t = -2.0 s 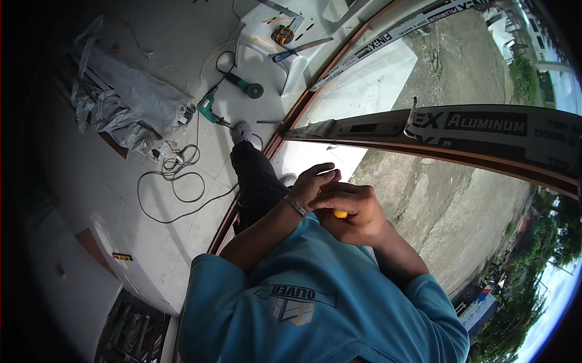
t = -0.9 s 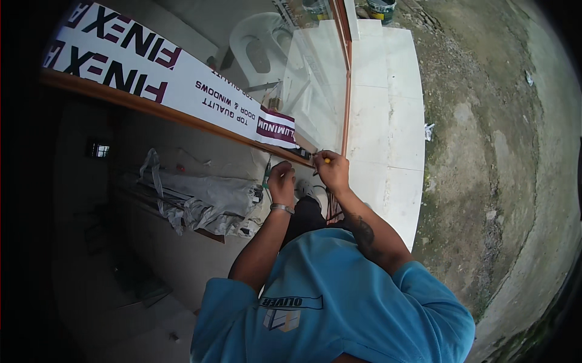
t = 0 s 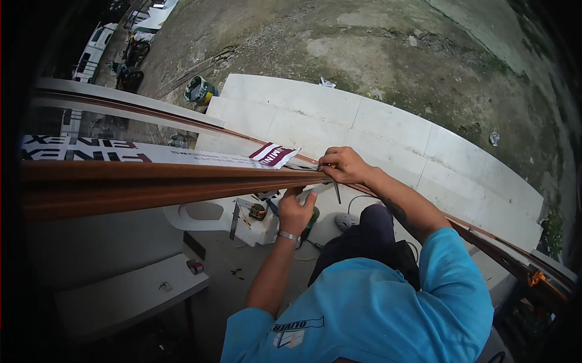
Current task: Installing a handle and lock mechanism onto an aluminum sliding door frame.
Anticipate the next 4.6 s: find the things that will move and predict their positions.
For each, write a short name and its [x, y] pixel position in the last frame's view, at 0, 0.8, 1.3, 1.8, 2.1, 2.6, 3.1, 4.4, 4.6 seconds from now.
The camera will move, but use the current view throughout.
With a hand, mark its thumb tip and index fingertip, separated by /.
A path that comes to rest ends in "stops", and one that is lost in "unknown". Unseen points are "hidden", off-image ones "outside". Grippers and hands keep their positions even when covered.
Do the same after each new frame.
yellow and black screwdriver: [335, 186] [330, 167] [343, 169] [365, 192] [370, 206] [377, 226] [368, 218] [328, 201] [364, 233]
aluminum-framed glass door panel: [246, 168] [243, 169] [257, 172] [288, 169] [318, 125] [328, 143] [328, 146] [349, 146] [347, 144]
left hand: [314, 193]/[303, 183] [308, 191]/[297, 178] [323, 189]/[314, 184] [356, 223]/[349, 217] [375, 197]/[384, 179] [367, 192]/[367, 176] [353, 183]/[356, 167] [355, 183]/[367, 163] [355, 186]/[363, 166]
right hand: [325, 169]/[321, 166] [327, 171]/[322, 169] [343, 176]/[333, 172] [354, 201]/[353, 184] [367, 186]/[371, 166] [366, 195]/[371, 184] [372, 203]/[376, 198] [362, 189]/[368, 184] [381, 235]/[389, 230]

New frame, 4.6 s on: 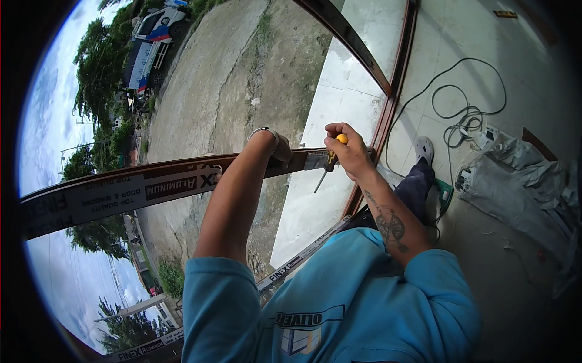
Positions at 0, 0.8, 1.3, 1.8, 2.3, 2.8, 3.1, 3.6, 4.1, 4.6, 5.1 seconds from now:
yellow and black screwdriver: [332, 159] [338, 190] [337, 191] [339, 186] [339, 185] [341, 179] [343, 179] [344, 179] [338, 178] [338, 183] [337, 187]
aluminum-framed glass door panel: [195, 180] [182, 181] [184, 181] [184, 181] [185, 183] [196, 177] [205, 174] [213, 170] [207, 174] [205, 182] [204, 184]
left hand: [285, 169]/[278, 160] [286, 171]/[272, 158] [287, 171]/[273, 160] [282, 173]/[273, 159] [280, 173]/[275, 158] [285, 173]/[281, 159] [287, 173]/[283, 163] [297, 159]/[295, 158] [291, 172]/[289, 167] [288, 174]/[287, 166] [287, 175]/[286, 165]
right hand: [331, 140]/[330, 131] [354, 204]/[352, 194] [353, 206]/[350, 196] [354, 201]/[359, 181] [355, 195]/[353, 184] [358, 190]/[357, 184] [360, 190]/[361, 177] [361, 185]/[354, 177] [353, 183]/[347, 178] [350, 185]/[347, 178] [347, 192]/[342, 190]

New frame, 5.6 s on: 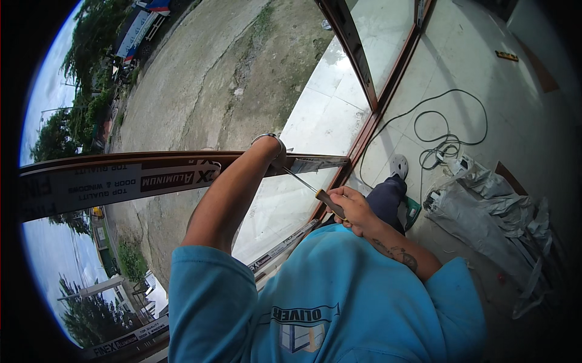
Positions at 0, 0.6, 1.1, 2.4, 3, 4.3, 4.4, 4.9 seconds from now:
yellow and black screwdriver: [323, 196] [328, 195] [298, 203] [292, 210] [286, 211] [281, 209] [281, 208] [277, 216]
aluminum-framed glass door panel: [186, 173] [198, 162] [201, 154] [203, 164] [203, 156] [211, 169] [212, 169] [217, 170]
left hand: [271, 176]/[269, 167] [291, 183]/[287, 169] [254, 172]/[257, 171] [250, 172]/[253, 167] [247, 178]/[247, 176] [209, 187]/[201, 166] [209, 186]/[202, 167] [208, 185]/[210, 165]
right hand: [333, 194]/[329, 194] [338, 208]/[335, 195] [315, 223]/[308, 200] [308, 229]/[298, 209] [307, 232]/[295, 214] [299, 236]/[286, 219] [298, 236]/[284, 219] [292, 245]/[283, 229]

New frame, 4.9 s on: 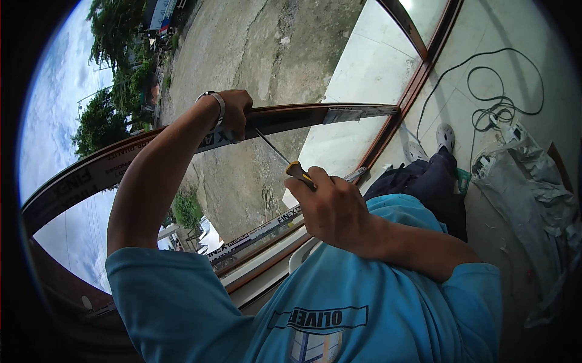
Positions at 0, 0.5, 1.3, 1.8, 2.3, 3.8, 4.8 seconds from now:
yellow and black screwdriver: [294, 169] [296, 164] [300, 176] [296, 172] [295, 170] [455, 145] hidden
aluminum-framed glass door panel: [246, 123] [218, 132] [218, 130] [222, 131] [220, 130] [209, 125] [198, 40]
left hand: [236, 139]/[240, 119] [238, 138]/[242, 120] [238, 139]/[242, 119] [239, 139]/[242, 119] [239, 138]/[240, 121] [238, 147]/[213, 134] [266, 18]/[181, 77]
right hand: [307, 198]/[298, 181] [319, 185]/[306, 167] [315, 187]/[303, 169] [313, 179]/[304, 164] [310, 197]/[299, 184] [450, 181]/[456, 140] unknown

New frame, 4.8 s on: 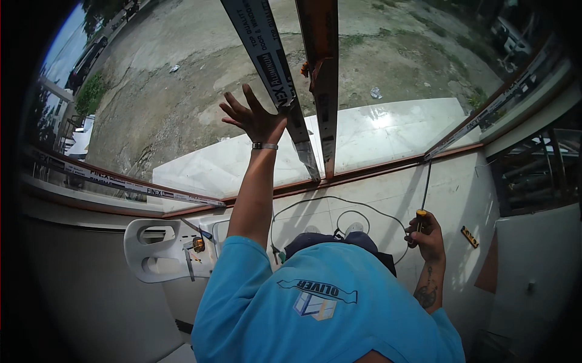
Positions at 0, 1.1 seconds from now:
yellow and black screwdriver: [422, 212] [421, 138]
aluminum-framed glass door panel: [268, 82] [280, 113]
left hand: [293, 106]/[244, 85] [342, 204]/[321, 204]
right hand: [413, 236]/[418, 214] [414, 153]/[411, 146]

